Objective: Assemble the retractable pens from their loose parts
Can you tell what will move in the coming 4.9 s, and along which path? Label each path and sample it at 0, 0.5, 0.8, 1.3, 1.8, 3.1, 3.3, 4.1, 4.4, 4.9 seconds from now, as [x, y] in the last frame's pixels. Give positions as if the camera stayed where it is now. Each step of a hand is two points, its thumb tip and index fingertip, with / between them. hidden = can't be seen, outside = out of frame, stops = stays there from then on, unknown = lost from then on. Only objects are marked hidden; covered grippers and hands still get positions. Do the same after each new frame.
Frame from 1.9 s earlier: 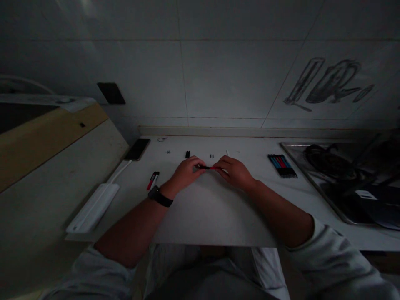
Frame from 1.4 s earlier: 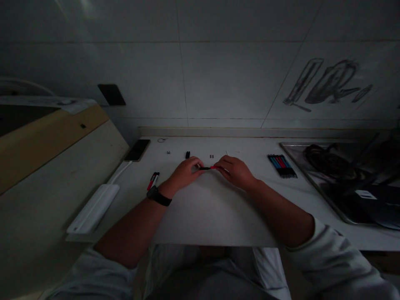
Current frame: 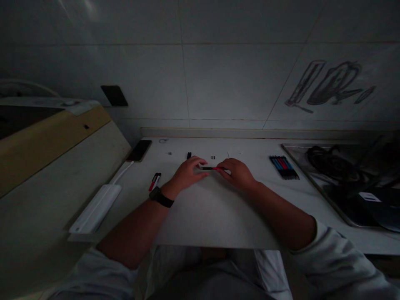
red and black retractable pen: [216, 168] [214, 172] [216, 170] [209, 158] [209, 158] [212, 165] [212, 165] [213, 164] [217, 163] [254, 147]
left hand: [207, 173]/[206, 166] [207, 173]/[206, 172] [207, 171]/[208, 173] [200, 162]/[200, 164] [200, 162]/[200, 162] [202, 166]/[202, 168] [205, 170]/[202, 164] [204, 167]/[202, 166] [209, 172]/[207, 171] [207, 171]/[208, 168]
right hand: [217, 170]/[216, 170] [216, 171]/[216, 172] [216, 171]/[215, 170] [227, 157]/[227, 147] [225, 162]/[221, 154] [224, 163]/[220, 161] [224, 163]/[221, 160] [222, 162]/[223, 160] [221, 160]/[222, 160] [255, 137]/[259, 128]

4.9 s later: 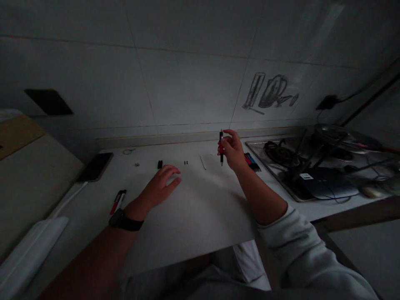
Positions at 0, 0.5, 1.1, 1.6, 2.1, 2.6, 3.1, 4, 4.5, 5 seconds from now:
red and black retractable pen: [221, 148] [222, 147] [238, 142] [244, 155] [241, 162] stops
left hand: [179, 178]/[180, 175] [179, 179]/[181, 176] [180, 179]/[181, 176] [179, 179]/[180, 175] [179, 180]/[181, 175] [179, 180]/[180, 175] [180, 180]/[181, 176] [164, 169]/[165, 163] [128, 158]/[127, 152] [127, 202]/[124, 187]
right hand: [221, 139]/[223, 130] [223, 139]/[225, 132] [239, 133]/[243, 126] [240, 145]/[239, 140] [238, 156]/[236, 153] [238, 156]/[237, 152] [238, 159]/[236, 155] [224, 146]/[220, 140] [187, 191]/[184, 193] [187, 189]/[184, 191]

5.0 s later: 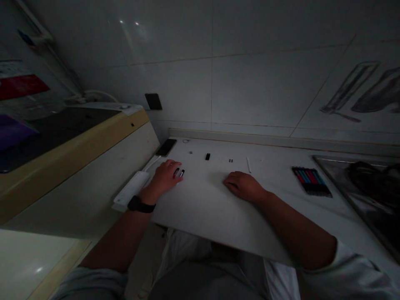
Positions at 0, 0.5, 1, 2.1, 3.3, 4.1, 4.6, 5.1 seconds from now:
white pen barrel with black end: [181, 176] [204, 176] [234, 167] [223, 166] [228, 173] [228, 173] [228, 173] [229, 168]
left hand: [180, 177]/[180, 166] [199, 179]/[199, 177] [231, 165]/[230, 162] [224, 160]/[223, 163] [231, 173]/[231, 172] [231, 173]/[231, 172] [231, 172]/[231, 171] [230, 170]/[228, 166]
right hand: [227, 184]/[224, 185] [228, 181]/[223, 172] [233, 173]/[230, 172] [265, 162]/[261, 161] [234, 167]/[236, 166] [235, 167]/[235, 168] [235, 167]/[234, 167] [230, 173]/[232, 172]

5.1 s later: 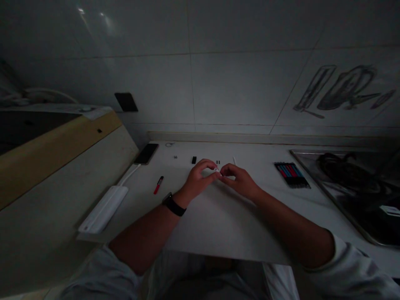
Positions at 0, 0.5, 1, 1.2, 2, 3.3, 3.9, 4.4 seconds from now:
white pen barrel with black end: [219, 172] [224, 191] [226, 194] stops
black pen grip section: [195, 160] [195, 160] [195, 160] [195, 160] [197, 159] [221, 166] [219, 169] [218, 170]
small metal pen tip cone: [176, 157] [176, 157] [181, 156] [182, 156] [181, 151] [211, 168] stops
left hand: [220, 174]/[217, 169] [175, 158]/[174, 149] [177, 161]/[178, 159] [184, 157]/[184, 156] [184, 150]/[183, 152] [210, 170]/[209, 167] [213, 171]/[211, 170] [213, 171]/[212, 169]
right hand: [220, 177]/[221, 175] [230, 191]/[226, 192] [226, 182]/[221, 178] [226, 178]/[221, 176] [203, 161]/[198, 159] [223, 169]/[221, 166] [222, 171]/[219, 169] [220, 171]/[218, 169]

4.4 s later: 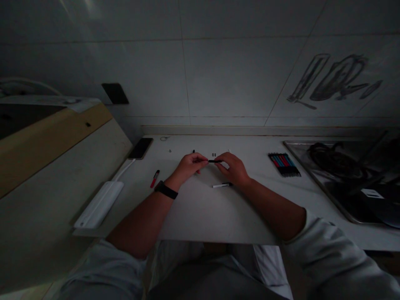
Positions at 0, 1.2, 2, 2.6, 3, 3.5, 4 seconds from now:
black pen grip section: [214, 162] [213, 161] [211, 166] [204, 155] [205, 156] stops
left hand: [209, 163]/[208, 162] [208, 163]/[207, 163] [209, 168]/[208, 168] [205, 158]/[202, 155] [205, 158]/[203, 155] [205, 160]/[204, 157] [205, 161]/[205, 158]
right hand: [216, 164]/[214, 162] [217, 165]/[215, 162] [216, 166]/[214, 162] [222, 160]/[216, 155] [224, 158]/[221, 157] [219, 166]/[217, 166] [220, 168]/[219, 169]

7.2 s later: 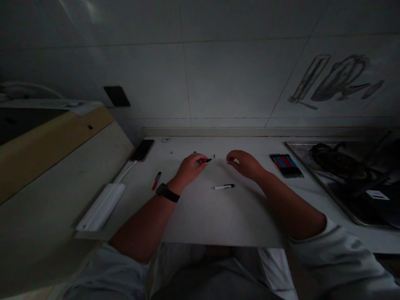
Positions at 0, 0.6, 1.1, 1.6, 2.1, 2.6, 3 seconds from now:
white pen barrel with black end: [224, 187] [224, 187] [224, 187] [224, 187] [224, 187] [220, 170] [229, 159]
thin white pen refill: [229, 160] [219, 163] [218, 162] [216, 164] [212, 153] [212, 151] [215, 156]
right hand: [229, 162]/[227, 163] [222, 162]/[220, 163] [219, 166]/[218, 158] [220, 164]/[219, 165] [223, 181]/[223, 180] [220, 168]/[220, 169] [225, 158]/[224, 158]

